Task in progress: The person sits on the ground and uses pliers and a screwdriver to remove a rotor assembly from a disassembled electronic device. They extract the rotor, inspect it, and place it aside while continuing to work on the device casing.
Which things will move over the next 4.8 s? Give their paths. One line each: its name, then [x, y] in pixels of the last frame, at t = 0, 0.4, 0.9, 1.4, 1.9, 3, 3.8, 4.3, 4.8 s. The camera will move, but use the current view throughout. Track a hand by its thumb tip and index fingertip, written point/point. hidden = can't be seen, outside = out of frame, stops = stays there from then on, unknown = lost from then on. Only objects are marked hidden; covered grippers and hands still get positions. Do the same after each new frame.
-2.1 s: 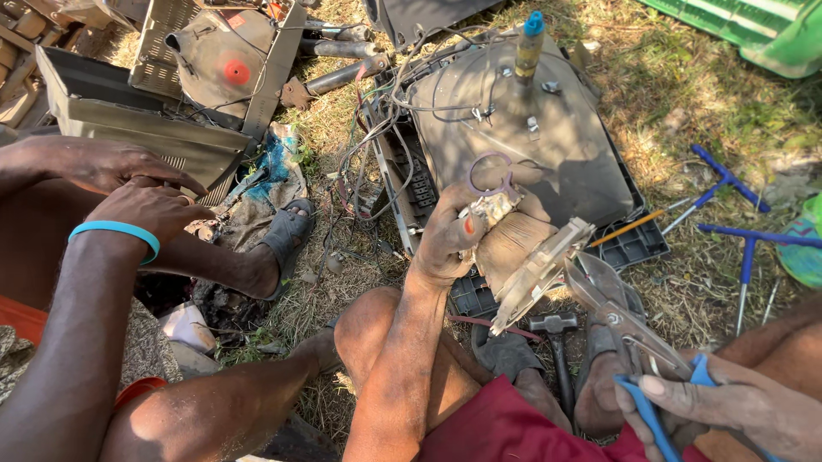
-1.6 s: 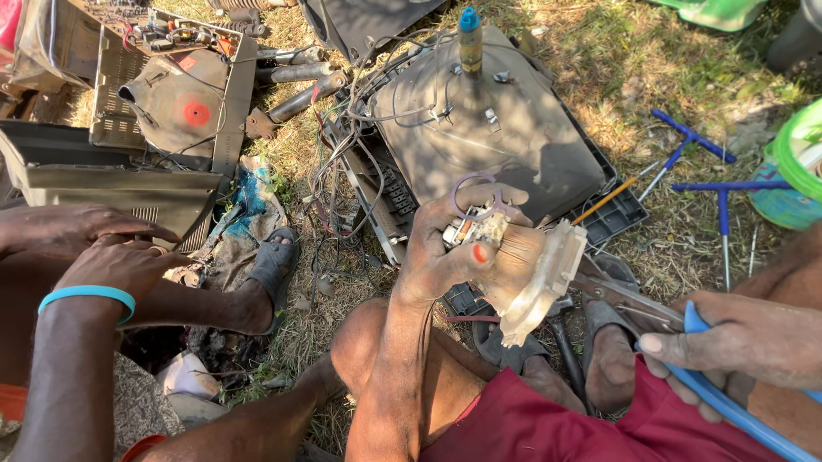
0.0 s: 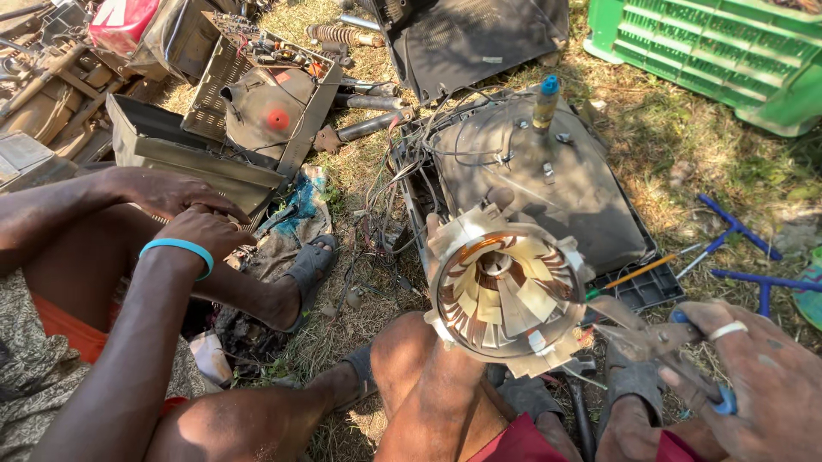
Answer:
copper coil yoke (rotor assembly): [506, 290] [502, 305] [517, 298] [553, 255] [584, 241] [561, 230] [533, 219] [505, 213] [522, 225]
blue-handled snips: [655, 344] [659, 359] [655, 370] [656, 319] [676, 322] [654, 327] [647, 332] [594, 368] [582, 346]
left hand: [246, 244]/[274, 236] [228, 247]/[255, 242] [230, 243]/[259, 237] [228, 245]/[257, 234] [232, 247]/[252, 239] [479, 193]/[506, 186] [472, 205]/[506, 195] [454, 206]/[488, 195] [469, 221]/[499, 205]
right hand: [665, 370]/[693, 303] [659, 401]/[667, 335] [650, 418]/[628, 373] [646, 358]/[625, 330] [658, 327]/[630, 347] [636, 338]/[614, 348] [630, 340]/[610, 349] [603, 405]/[590, 375] [569, 373]/[568, 366]

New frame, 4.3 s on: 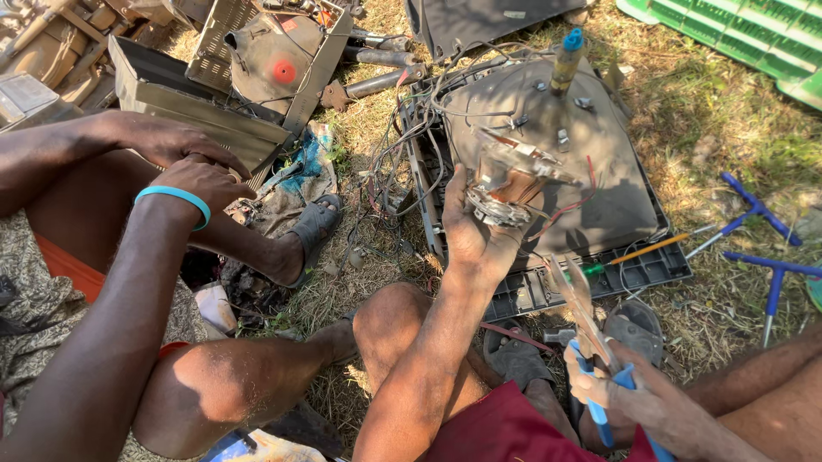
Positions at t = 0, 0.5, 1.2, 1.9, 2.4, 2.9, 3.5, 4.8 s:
copper coil yoke (rotor assembly): [514, 182] [533, 195] [555, 322] [515, 300] [508, 319] [511, 338] [510, 320] [565, 260]
blue-handled snips: [591, 344] [590, 318] [705, 282] [644, 359] [637, 373] [617, 382] [621, 382] [653, 366]
left hand: [461, 171]/[498, 162] [476, 188]/[508, 174] [536, 314]/[581, 261] [479, 274]/[528, 240] [479, 323]/[519, 273] [472, 342]/[521, 293] [473, 315]/[516, 265] [534, 228]/[551, 228]
right hand: [596, 379]/[586, 350] [566, 347]/[565, 339] [647, 306]/[634, 285] [636, 401]/[619, 391] [648, 419]/[630, 422] [616, 432]/[626, 442] [603, 422]/[608, 421] [591, 345]/[576, 352]

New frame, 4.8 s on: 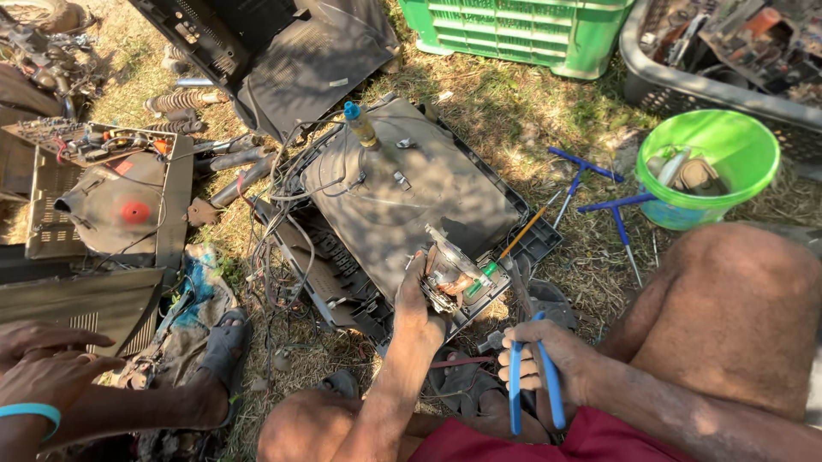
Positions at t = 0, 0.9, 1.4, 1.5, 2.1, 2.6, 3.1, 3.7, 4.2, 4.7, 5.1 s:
copper coil yoke (rotor assembly): [452, 272] [502, 244] [674, 32] stops
blue-handled snips: [529, 340] [541, 348] [531, 319] [525, 320] [502, 328] [503, 309] [506, 345] stops
bundle of red wires: [460, 362] [460, 362] [460, 362] [460, 362] [415, 366] [369, 333] [424, 324] [471, 271] [491, 286] [534, 66] hidden
left hand: [418, 254]/[435, 247] [472, 224]/[498, 230] [476, 213]/[487, 215] [452, 248]/[461, 257] [273, 362]/[270, 338] [411, 306]/[406, 301] [445, 267]/[457, 264] [467, 245]/[463, 246] [433, 250]/[437, 245] [450, 239]/[450, 216] [430, 238]/[431, 228]
right hand: [512, 332]/[505, 343] [515, 342]/[511, 353] [516, 312]/[513, 319] [516, 306]/[514, 312] [502, 294]/[497, 300] [508, 310]/[505, 287] [465, 282]/[450, 266] [491, 278]/[491, 279] [488, 283]/[481, 292] [546, 99]/[532, 80] [491, 147]/[496, 117]

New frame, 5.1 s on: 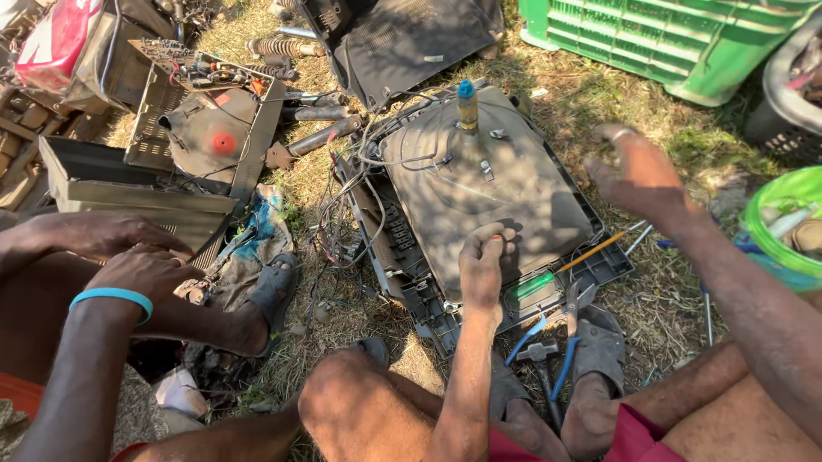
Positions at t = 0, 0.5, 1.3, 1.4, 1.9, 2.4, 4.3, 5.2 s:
thin grey cable: hidden hidden hidden hidden hidden hidden [488, 118] [512, 114]
left hand: [496, 237]/[499, 228] [514, 264]/[518, 252] [662, 251]/[675, 246] [662, 249]/[676, 245] [639, 242]/[652, 239] [558, 198]/[567, 187] [534, 239]/[537, 214] [551, 210]/[542, 183]
right hand: [587, 159]/[600, 129] [655, 149]/[654, 153] [798, 100]/[821, 71] [804, 97]/outside [798, 117]/[818, 91] [698, 70]/[706, 63] [627, 6]/outside [559, 122]/[553, 133]

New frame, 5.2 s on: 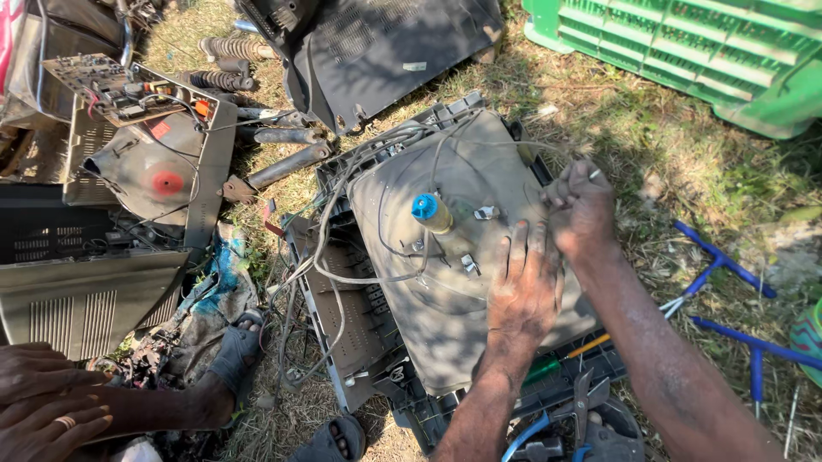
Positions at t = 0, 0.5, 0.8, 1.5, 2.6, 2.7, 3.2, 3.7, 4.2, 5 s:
dark rubber suction cap: [552, 195] [551, 153] [584, 217] [645, 182] [575, 191] [576, 189] [607, 125] [668, 138] stops
thin grey cable: [514, 144] [500, 133] [525, 165] [539, 125] [385, 89] stops
left hand: [561, 270]/[551, 237] [564, 277]/[556, 242] [569, 272]/[561, 242] [561, 265]/[555, 235] [567, 264]/[567, 237] [570, 265]/[569, 238] [571, 268]/[571, 245] [569, 333]/[580, 311] [546, 371]/[553, 350] [446, 297]/[443, 289]
right hand: [573, 150]/[565, 165] [553, 137]/[547, 149] [587, 170]/[585, 189] [611, 123]/[596, 136] [565, 194]/[571, 189] [571, 186]/[571, 181] [629, 125]/[625, 121] [591, 194]/[570, 160] [559, 240]/[567, 211] [539, 241]/[558, 232]

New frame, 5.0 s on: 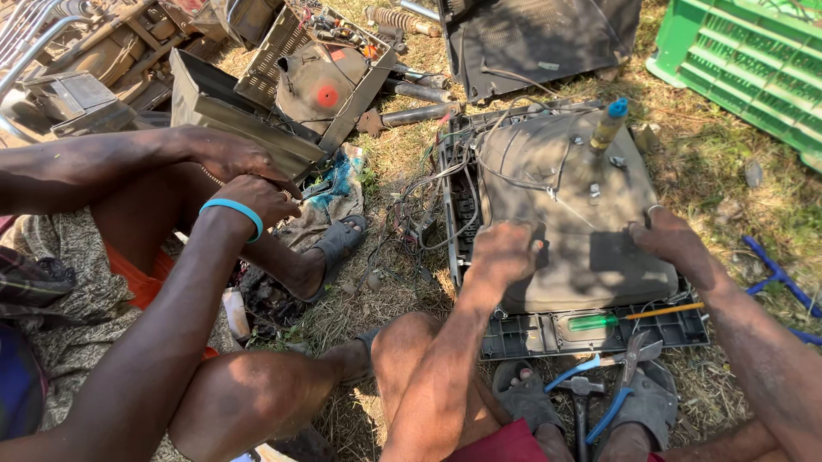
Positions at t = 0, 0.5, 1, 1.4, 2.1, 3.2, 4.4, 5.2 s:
blue-handled snips: [620, 370] [620, 370] [620, 370] [620, 370] [620, 370] [620, 370] [688, 382] [698, 396]
green-handled screwdriver with orange shaft: [632, 316] [632, 316] [632, 316] [632, 316] [632, 316] [632, 316] [632, 316] [701, 343]
left hand: [537, 242]/[533, 239] [554, 169]/[558, 165] [509, 109]/[532, 112] [509, 179]/[514, 179] [459, 235]/[434, 218] [463, 229]/[449, 227] [456, 237]/[428, 214] [557, 199]/[543, 168]
right hand: [624, 223]/[638, 224] [565, 199]/[571, 192] [614, 200]/[616, 183] [625, 182]/[626, 156] [623, 228]/[627, 211] [560, 300]/[560, 297] [693, 337]/[715, 345] [664, 363]/[654, 357]

